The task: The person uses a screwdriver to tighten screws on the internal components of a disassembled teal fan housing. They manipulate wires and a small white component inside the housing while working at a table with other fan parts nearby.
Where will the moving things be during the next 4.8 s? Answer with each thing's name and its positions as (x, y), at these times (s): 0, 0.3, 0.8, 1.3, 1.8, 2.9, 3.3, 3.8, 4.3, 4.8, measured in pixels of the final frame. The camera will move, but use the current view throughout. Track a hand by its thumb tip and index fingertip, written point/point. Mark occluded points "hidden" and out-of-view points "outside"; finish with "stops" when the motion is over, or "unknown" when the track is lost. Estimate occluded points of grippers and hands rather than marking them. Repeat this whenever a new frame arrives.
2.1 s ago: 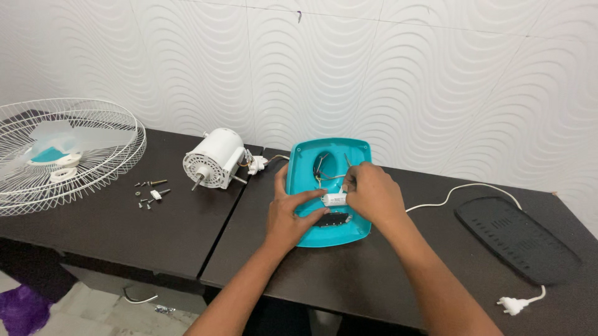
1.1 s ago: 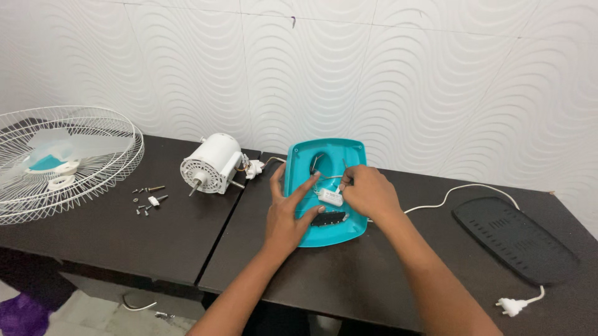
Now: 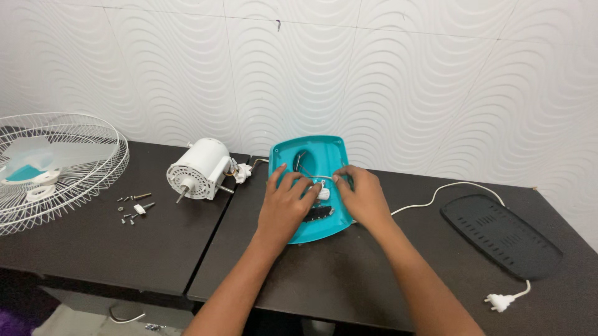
green-handled screwdriver: (344, 180) (350, 189) (351, 195) (350, 194) (349, 192) (341, 188) (335, 189) stops
right hand: (334, 176)/(336, 172) (347, 192)/(346, 184) (343, 195)/(341, 187) (341, 194)/(339, 186) (339, 191)/(337, 184) (338, 195)/(348, 184) (332, 190)/(347, 195) (334, 190)/(345, 194) (333, 191)/(345, 195) (332, 188)/(347, 199)

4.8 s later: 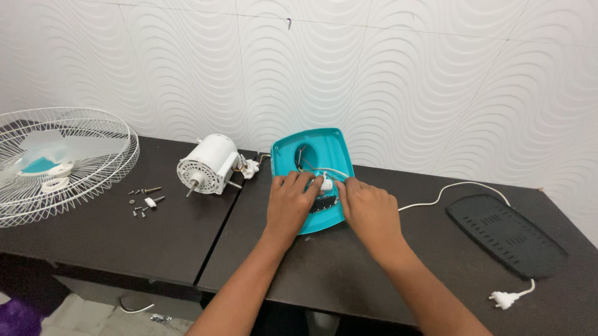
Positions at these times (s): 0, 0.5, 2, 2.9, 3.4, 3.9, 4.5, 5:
green-handled screwdriver: (338, 183) (339, 183) (336, 179) (335, 178) (331, 177) (335, 176) (330, 177) (326, 172)
right hand: (337, 184)/(352, 195) (338, 188)/(351, 189) (337, 186)/(347, 182) (333, 180)/(353, 184) (329, 180)/(348, 187) (334, 181)/(351, 183) (330, 181)/(343, 182) (342, 179)/(340, 176)

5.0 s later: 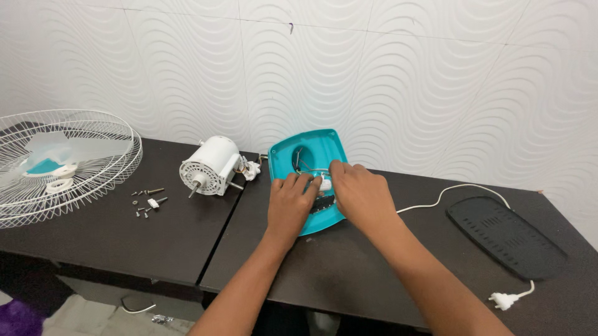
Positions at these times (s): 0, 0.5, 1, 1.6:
left hand: (318, 193)/(318, 179) (296, 174)/(259, 155) (301, 174)/(281, 163) (317, 187)/(287, 166)

